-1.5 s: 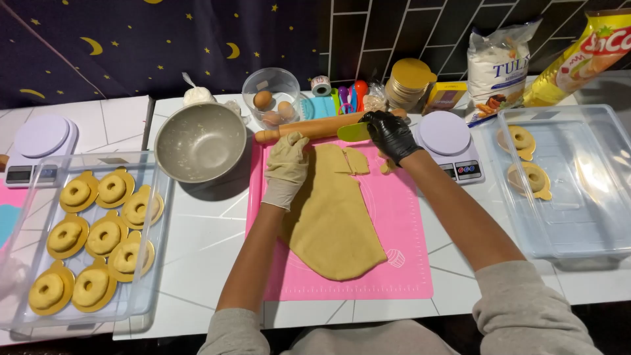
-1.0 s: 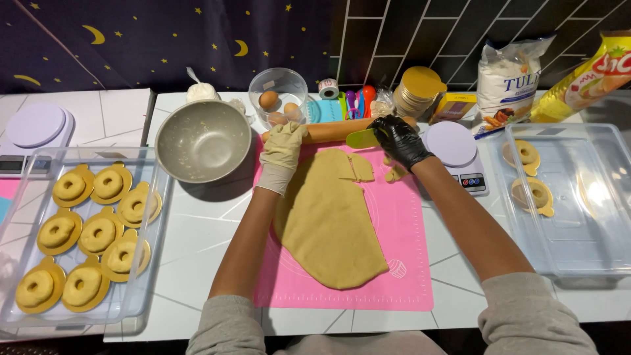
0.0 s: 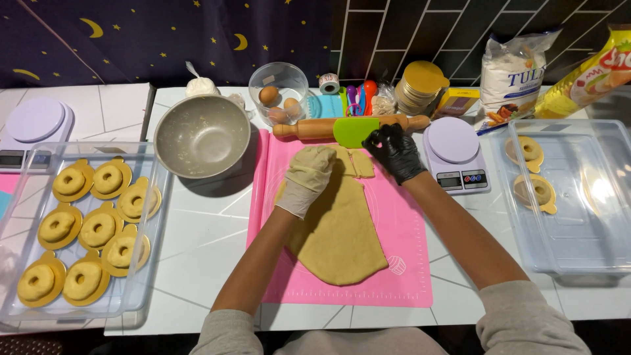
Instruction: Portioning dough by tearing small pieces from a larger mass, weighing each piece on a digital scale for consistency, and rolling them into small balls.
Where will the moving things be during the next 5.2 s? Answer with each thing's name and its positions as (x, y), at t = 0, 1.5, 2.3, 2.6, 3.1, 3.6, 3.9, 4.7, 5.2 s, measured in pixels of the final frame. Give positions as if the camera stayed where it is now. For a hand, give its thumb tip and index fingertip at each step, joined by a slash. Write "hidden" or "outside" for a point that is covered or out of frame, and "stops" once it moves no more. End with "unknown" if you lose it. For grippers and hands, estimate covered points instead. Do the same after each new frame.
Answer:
cut portion of dough: (363, 165) (355, 184) (367, 204) (367, 201) (367, 194) (394, 176) (453, 139) (458, 136) (458, 136)
left hand: (325, 158)/(326, 150) (349, 181)/(358, 168) (354, 187)/(367, 185) (354, 179)/(365, 189) (361, 194)/(368, 191) (350, 180)/(363, 171) (332, 175)/(335, 192) (323, 171)/(336, 191) (325, 170)/(344, 184)
right hand: (361, 145)/(367, 139) (469, 195)/(469, 178) (376, 196)/(378, 180) (371, 187)/(375, 176) (369, 198)/(369, 192) (395, 187)/(398, 171) (458, 135)/(464, 130) (513, 170)/(498, 173) (502, 165)/(504, 165)

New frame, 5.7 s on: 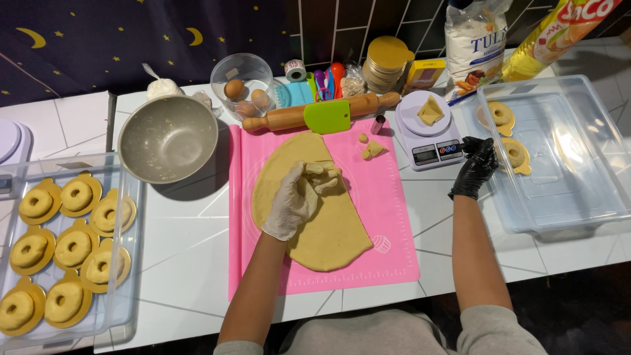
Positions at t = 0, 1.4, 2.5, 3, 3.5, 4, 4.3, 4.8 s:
small triangular dough scrap: (376, 149) (376, 149) (376, 149) (373, 149) (431, 113) stops
left hand: (301, 161)/(321, 170) (302, 161)/(321, 169) (301, 161)/(321, 169) (299, 161)/(320, 167) (301, 161)/(320, 168) (300, 161)/(319, 168) (298, 162)/(313, 177) (303, 160)/(310, 179)
right hand: (480, 139)/(473, 141) (478, 141)/(482, 137) (384, 155)/(385, 152) (372, 150)/(367, 140) (425, 117)/(429, 106) (459, 114)/(454, 116) (490, 136)/(467, 146) (497, 138)/(471, 146)

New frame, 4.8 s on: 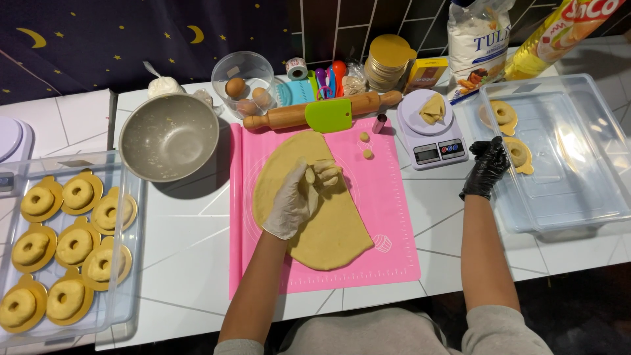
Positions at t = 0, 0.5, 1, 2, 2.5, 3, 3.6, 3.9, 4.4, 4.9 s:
cut portion of dough: (432, 109) (432, 109) (432, 109) (444, 102) (336, 176) (342, 182) (366, 175) (373, 181) (371, 179) (369, 173)
left hand: (304, 160)/(311, 179) (305, 161)/(319, 177) (304, 160)/(324, 167) (302, 161)/(326, 164) (345, 175)/(341, 163) (344, 176)/(342, 176) (310, 161)/(334, 165) (302, 161)/(322, 177) (298, 161)/(323, 166) (303, 163)/(323, 160)
right hand: (499, 138)/(473, 146) (499, 137)/(473, 145) (451, 119)/(452, 114) (445, 100)/(452, 92) (340, 182)/(342, 173) (342, 187)/(345, 177) (363, 172)/(363, 156) (373, 160)/(363, 164) (365, 162)/(354, 156) (366, 163)/(353, 157)

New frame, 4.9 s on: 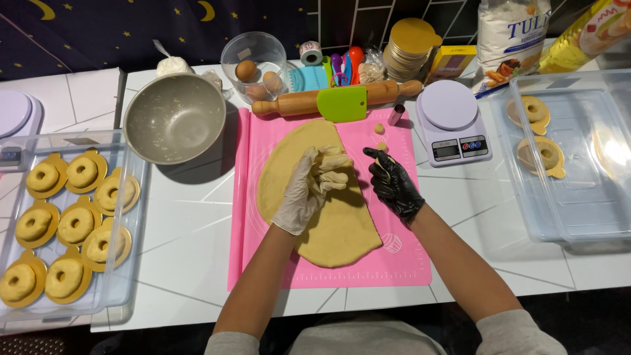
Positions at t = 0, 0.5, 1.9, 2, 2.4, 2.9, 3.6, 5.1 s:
cut portion of dough: (382, 166) (380, 162) (370, 161) (364, 160) (365, 163) (366, 162) (364, 157) (349, 168)
left hand: (312, 151)/(333, 149) (306, 150)/(330, 147) (306, 150)/(329, 149) (306, 149)/(330, 147) (305, 149)/(329, 147) (305, 149)/(329, 146) (305, 149)/(329, 144) (343, 166)/(341, 166)
right hand: (379, 155)/(365, 148) (371, 155)/(363, 150) (366, 164)/(359, 154) (370, 159)/(359, 152) (367, 160)/(364, 167) (371, 159)/(362, 146) (368, 166)/(362, 147) (343, 187)/(357, 153)

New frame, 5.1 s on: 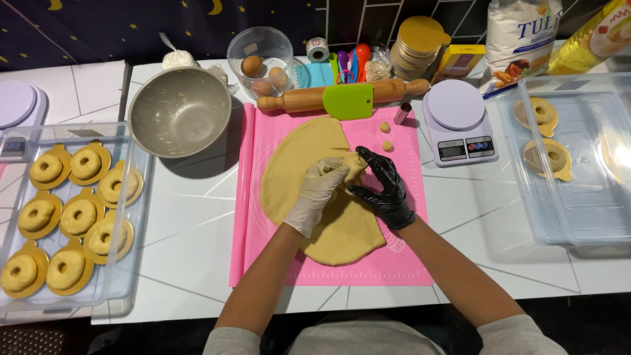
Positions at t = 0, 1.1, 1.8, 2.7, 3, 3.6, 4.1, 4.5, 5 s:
cut portion of dough: (354, 166) (357, 173) (358, 174) (357, 170) (362, 180) (391, 172) (373, 162) (382, 155) (381, 159)
left hand: (347, 164)/(345, 164) (367, 169)/(363, 165) (365, 168)/(365, 171) (365, 169)/(367, 175) (370, 172)/(373, 170) (324, 146)/(349, 148) (320, 144)/(342, 140) stops
right hand: (348, 184)/(362, 150) (347, 186)/(356, 158) (349, 186)/(357, 158) (352, 183)/(360, 158) (345, 189)/(351, 160) (370, 165)/(375, 178) (365, 164)/(364, 162) (380, 152)/(379, 134) (382, 154)/(367, 156)

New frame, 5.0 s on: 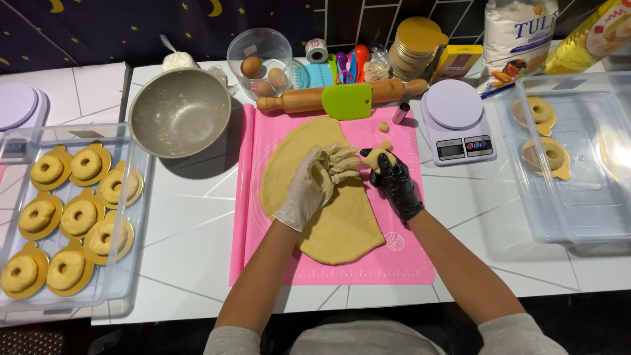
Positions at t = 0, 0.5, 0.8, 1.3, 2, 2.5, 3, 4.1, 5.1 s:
cut portion of dough: (380, 159) (381, 155) (381, 153) (375, 149) (359, 172) (360, 177) (358, 177) stops
left hand: (316, 143)/(342, 143) (317, 142)/(343, 142) (317, 141)/(343, 141) (329, 147)/(345, 144) (361, 165)/(358, 162) (350, 175)/(350, 173) (353, 172)/(354, 168) (351, 176)/(350, 171) (356, 172)/(347, 153)
right hand: (381, 154)/(366, 156) (377, 156)/(367, 154) (372, 161)/(367, 158) (383, 155)/(371, 146) (353, 180)/(363, 157) (341, 190)/(357, 149) (343, 191)/(352, 159) (348, 185)/(354, 158) (347, 188)/(356, 162)

